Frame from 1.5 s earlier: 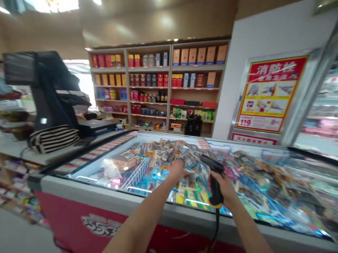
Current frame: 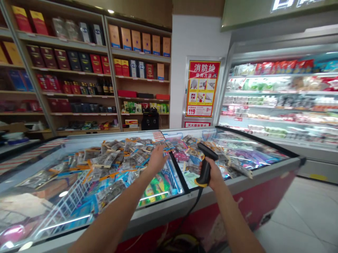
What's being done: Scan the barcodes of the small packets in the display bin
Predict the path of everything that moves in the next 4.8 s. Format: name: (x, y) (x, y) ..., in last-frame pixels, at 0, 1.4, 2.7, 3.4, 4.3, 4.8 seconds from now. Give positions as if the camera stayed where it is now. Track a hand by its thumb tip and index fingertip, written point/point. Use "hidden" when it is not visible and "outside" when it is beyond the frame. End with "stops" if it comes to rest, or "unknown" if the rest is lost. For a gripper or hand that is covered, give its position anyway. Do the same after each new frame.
black and yellow barcode scanner: (206, 163) (157, 164) (167, 149) (151, 147) (161, 151) (153, 148)
small dark snack packet: hidden (135, 155) (144, 154) hidden hidden hidden
small tan-edged snack packet: hidden hidden hidden hidden (188, 144) (181, 144)
left hand: (167, 155)/(167, 147) (140, 159)/(137, 159) (149, 152)/(147, 150) (150, 145)/(154, 151) (159, 145)/(164, 152) (152, 143)/(156, 151)
right hand: (205, 157)/(203, 161) (154, 156)/(153, 164) (166, 142)/(164, 146) (178, 149)/(181, 148) (188, 145)/(189, 142) (183, 145)/(182, 142)

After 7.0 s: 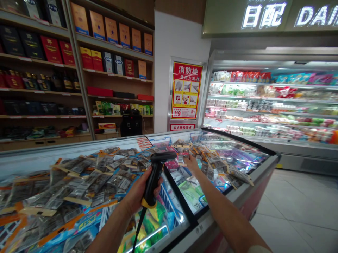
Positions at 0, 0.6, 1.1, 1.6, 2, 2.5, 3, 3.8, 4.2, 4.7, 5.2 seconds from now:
black and yellow barcode scanner: (156, 174) (151, 170) (149, 167) (162, 166) (160, 169) (161, 168) (165, 171) (143, 163) (133, 163) (143, 166) (156, 170)
small tan-edged snack packet: (183, 156) (177, 157) (159, 164) hidden hidden hidden hidden hidden hidden hidden hidden
small tan-edged snack packet: hidden hidden hidden (214, 158) (207, 151) (194, 152) (189, 154) (175, 157) (161, 160) (161, 164) hidden
left hand: (154, 166)/(161, 175) (148, 164)/(154, 173) (146, 161)/(153, 170) (160, 160)/(167, 167) (157, 163)/(164, 171) (159, 161)/(166, 171) (163, 164)/(168, 173) (144, 158)/(147, 168) (135, 159)/(136, 168) (145, 160)/(146, 170) (154, 164)/(159, 172)
right hand: (183, 158)/(182, 156) (178, 157)/(175, 154) (160, 161)/(163, 162) (211, 157)/(218, 155) (205, 157)/(207, 144) (192, 156)/(192, 151) (188, 157)/(189, 150) (172, 160)/(173, 152) (160, 162)/(162, 156) (196, 165)/(201, 162) (200, 174)/(202, 168)

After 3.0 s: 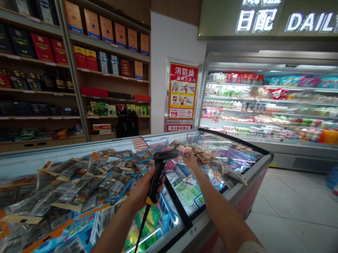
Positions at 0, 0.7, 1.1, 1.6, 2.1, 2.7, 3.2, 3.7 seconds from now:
black and yellow barcode scanner: (159, 173) (136, 166) (126, 165) (137, 168) (150, 172) (150, 172) (151, 172) (140, 170)
small tan-edged snack packet: (184, 155) (170, 158) (156, 162) (155, 166) hidden hidden hidden hidden
small tan-edged snack packet: hidden hidden hidden hidden (198, 177) (181, 157) (180, 160) (167, 162)
left hand: (157, 165)/(162, 175) (138, 160)/(141, 170) (129, 161)/(130, 171) (138, 162)/(140, 172) (148, 166)/(154, 174) (148, 165)/(154, 173) (148, 165)/(154, 173) (138, 164)/(144, 170)
right hand: (183, 158)/(184, 151) (168, 161)/(168, 153) (155, 163)/(158, 157) (192, 166)/(197, 162) (196, 175)/(198, 169) (182, 158)/(185, 157) (182, 158)/(182, 155) (171, 161)/(170, 162)

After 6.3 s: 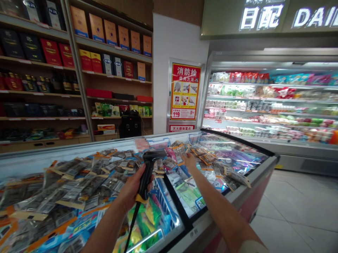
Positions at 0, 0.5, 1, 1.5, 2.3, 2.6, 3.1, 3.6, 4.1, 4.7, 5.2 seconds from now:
small tan-edged snack packet: (180, 155) (169, 160) hidden hidden hidden hidden hidden hidden hidden hidden hidden
small tan-edged snack packet: hidden hidden (205, 160) (184, 156) (182, 157) (183, 157) (167, 158) hidden hidden hidden hidden
small orange-edged snack packet: hidden hidden hidden hidden hidden hidden hidden hidden (187, 160) (188, 153) (187, 156)
right hand: (180, 155)/(181, 154) (176, 155)/(176, 154) (207, 155)/(206, 154) (185, 153)/(186, 153) (187, 153)/(187, 158) (188, 152)/(186, 157) (172, 154)/(172, 154) (194, 163)/(191, 159) (190, 164)/(184, 155) (191, 156)/(189, 155) (189, 157)/(187, 153)

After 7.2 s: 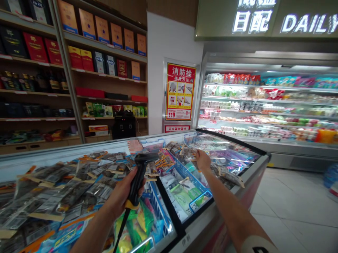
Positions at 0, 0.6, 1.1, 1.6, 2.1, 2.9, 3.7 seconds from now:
black and yellow barcode scanner: (139, 176) (141, 177) (145, 179) (146, 180) (145, 180) (134, 176) (141, 178)
small orange-edged snack packet: (192, 155) (175, 155) (180, 160) (180, 161) (179, 161) (163, 171) (170, 179)
left hand: (138, 169)/(143, 176) (139, 169)/(145, 177) (143, 170)/(149, 181) (144, 171)/(151, 178) (143, 170)/(150, 179) (135, 167)/(139, 177) (142, 169)/(145, 182)
right hand: (197, 153)/(196, 152) (178, 156)/(179, 155) (185, 153)/(185, 156) (185, 154)/(183, 156) (184, 155)/(182, 155) (165, 162)/(166, 161) (198, 161)/(202, 157)

